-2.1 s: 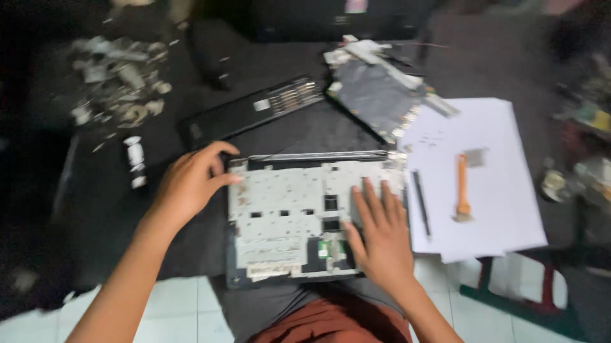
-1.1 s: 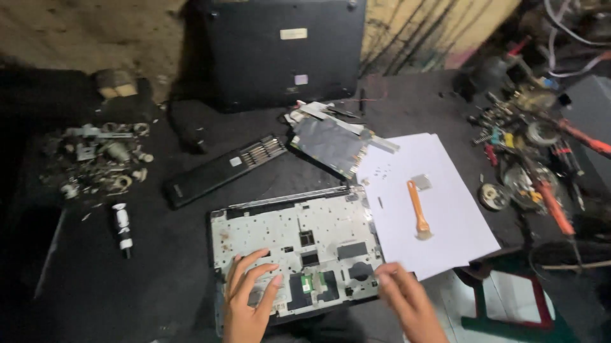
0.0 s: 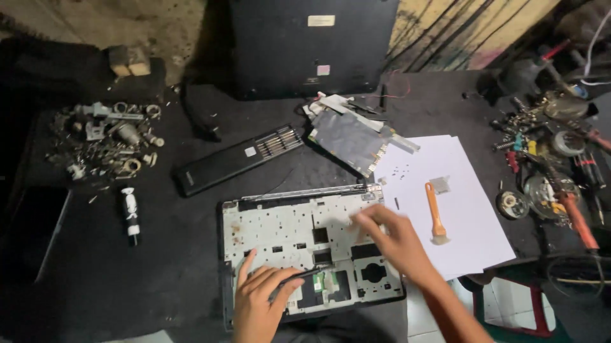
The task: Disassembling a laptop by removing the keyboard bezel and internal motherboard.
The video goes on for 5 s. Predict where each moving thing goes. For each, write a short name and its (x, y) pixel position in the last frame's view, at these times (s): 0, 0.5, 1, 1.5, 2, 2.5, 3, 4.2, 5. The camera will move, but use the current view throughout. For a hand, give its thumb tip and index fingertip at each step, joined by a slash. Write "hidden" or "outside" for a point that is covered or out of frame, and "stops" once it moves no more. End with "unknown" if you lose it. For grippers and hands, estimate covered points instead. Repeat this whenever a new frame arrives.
black precision screwdriver: (304, 274) (303, 270) (299, 269) (298, 268) (301, 268) (300, 269) (300, 268) (308, 276) (312, 288)
left hand: (299, 277)/(300, 272) (295, 274)/(297, 267) (295, 274)/(296, 268) (295, 276)/(295, 266) (296, 275)/(296, 267) (295, 274)/(297, 267) (295, 273)/(295, 267) (303, 281)/(304, 274) (310, 294)/(310, 285)
right hand: (356, 219)/(348, 226) (291, 136)/(295, 133) (307, 126)/(309, 127) (300, 145)/(303, 136) (290, 151)/(298, 137) (402, 200)/(406, 200) (396, 221)/(394, 219) (379, 266)/(345, 265) (320, 293)/(322, 279)

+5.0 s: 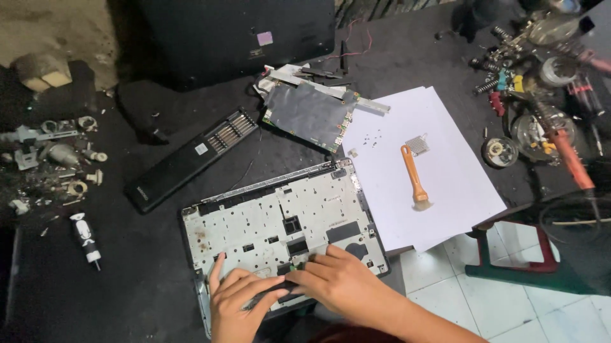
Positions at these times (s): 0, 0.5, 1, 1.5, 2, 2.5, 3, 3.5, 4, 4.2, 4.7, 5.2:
black precision screwdriver: (283, 284) (373, 194) (407, 151) (404, 152) (341, 235) (333, 234) (333, 235) (334, 235) (335, 233) (337, 233) (376, 211) (372, 146)
left hand: (284, 288)/(283, 279) (274, 277)/(271, 262) (271, 273)/(272, 266) (270, 275)/(270, 267) (276, 265)/(272, 250) (297, 257)/(296, 241) (287, 252)/(288, 244) (288, 253)/(290, 243) (292, 254)/(296, 244) (300, 259)/(301, 246) (306, 264)/(301, 240) (296, 256)/(301, 239)
right hand: (289, 289)/(291, 274) (367, 209)/(359, 207) (395, 150)/(392, 148) (391, 149)/(390, 148) (333, 237)/(326, 235) (323, 238)/(318, 236) (323, 238)/(318, 236) (322, 239)/(318, 238) (327, 240)/(341, 208) (329, 243)/(358, 214) (349, 226)/(396, 200) (360, 159)/(388, 122)

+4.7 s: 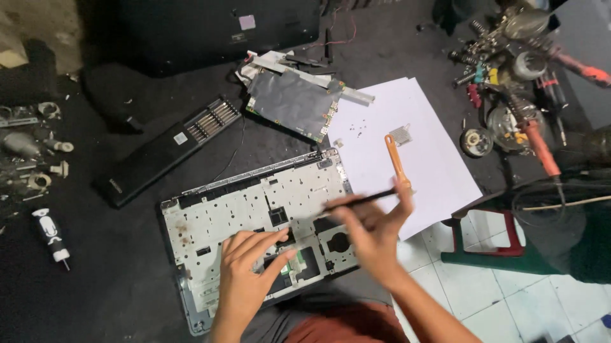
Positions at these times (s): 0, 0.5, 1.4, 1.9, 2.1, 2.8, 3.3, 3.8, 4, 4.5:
black precision screwdriver: (363, 199) (358, 134) (363, 126) (358, 137) (360, 139) (310, 210) (313, 235) (316, 228) (312, 233) (375, 140)
left hand: (292, 254)/(287, 231) (283, 247)/(287, 230) (279, 245)/(285, 230) (279, 245)/(286, 230) (278, 245)/(285, 232) (276, 249)/(275, 242) (285, 255)/(277, 250) (283, 255)/(278, 251) (285, 254)/(279, 250) (287, 249)/(284, 231)
right hand: (336, 215)/(383, 187) (345, 148)/(374, 110) (344, 140)/(382, 101) (339, 152)/(373, 116) (340, 155)/(377, 120) (299, 221)/(333, 172) (297, 243)/(332, 222) (299, 242)/(336, 210) (289, 249)/(331, 215) (352, 151)/(399, 121)

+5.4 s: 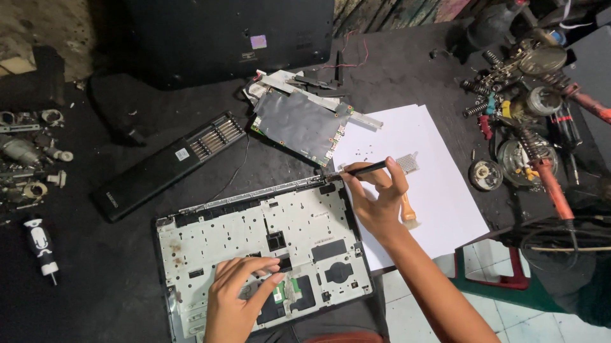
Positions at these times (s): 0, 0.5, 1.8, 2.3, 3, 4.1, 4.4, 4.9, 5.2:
black precision screwdriver: (365, 170) (347, 183) (350, 177) (353, 179) (351, 177) (349, 178) (348, 178) (348, 176) (396, 166)
left hand: (279, 276)/(277, 263) (276, 276)/(279, 266) (257, 282)/(250, 242) (258, 281)/(251, 242) (258, 281)/(252, 244) stops
right hand: (345, 174)/(384, 162) (347, 188)/(364, 183) (334, 187)/(373, 170) (338, 186)/(376, 177) (349, 185)/(369, 173) (349, 184)/(371, 173) (349, 183)/(368, 172) (350, 180)/(365, 171) (382, 170)/(433, 162)

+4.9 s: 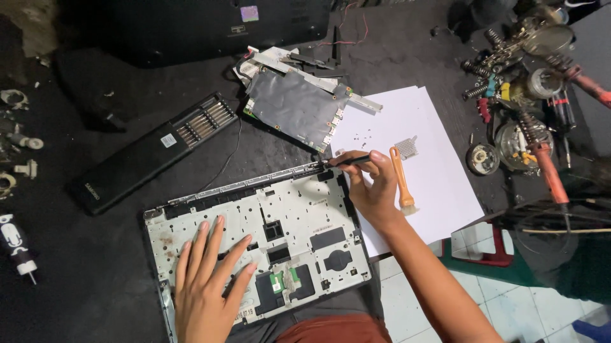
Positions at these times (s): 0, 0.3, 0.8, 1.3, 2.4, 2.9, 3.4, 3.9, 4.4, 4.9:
black precision screwdriver: (351, 161) (404, 150) (422, 124) (413, 127) (414, 126) (435, 132) (446, 131) (464, 137) (506, 229) (428, 336)
left hand: (253, 267)/(249, 234) (253, 268)/(248, 235) (251, 269)/(248, 238) (252, 268)/(249, 237) (251, 271)/(248, 241) (353, 207)/(344, 194) (388, 148)/(383, 142) (382, 138)/(381, 134) (395, 215)/(384, 211) (343, 302)/(326, 311)
right hand: (352, 164)/(371, 156) (387, 154)/(445, 146) (403, 128)/(457, 108) (398, 132)/(441, 109) (400, 128)/(447, 105) (425, 133)/(492, 114) (430, 131)/(498, 115) (450, 136)/(517, 124) (484, 226)/(583, 226) (388, 314)/outside

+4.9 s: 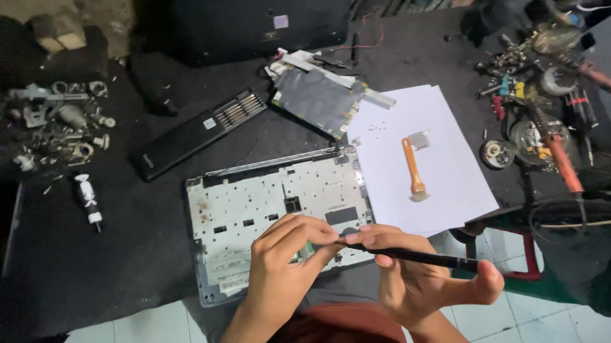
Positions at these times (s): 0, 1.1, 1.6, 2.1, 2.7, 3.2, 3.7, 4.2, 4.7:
black precision screwdriver: (412, 255) (179, 161) (172, 169) (174, 179) (170, 174) hidden hidden hidden hidden
left hand: (346, 241)/(330, 243) (259, 238)/(232, 206) (261, 235)/(232, 203) (259, 235)/(235, 206) (261, 233)/(232, 200) (264, 238)/(239, 208) (264, 236)/(241, 208) (263, 237)/(240, 211) (264, 237)/(240, 214)
right hand: (384, 250)/(473, 266) (182, 173)/(181, 131) (181, 176)/(165, 151) (186, 185)/(159, 163) (192, 180)/(159, 169) (201, 174)/(146, 186) (202, 174)/(153, 172) (192, 174)/(148, 184) (192, 185)/(178, 158)

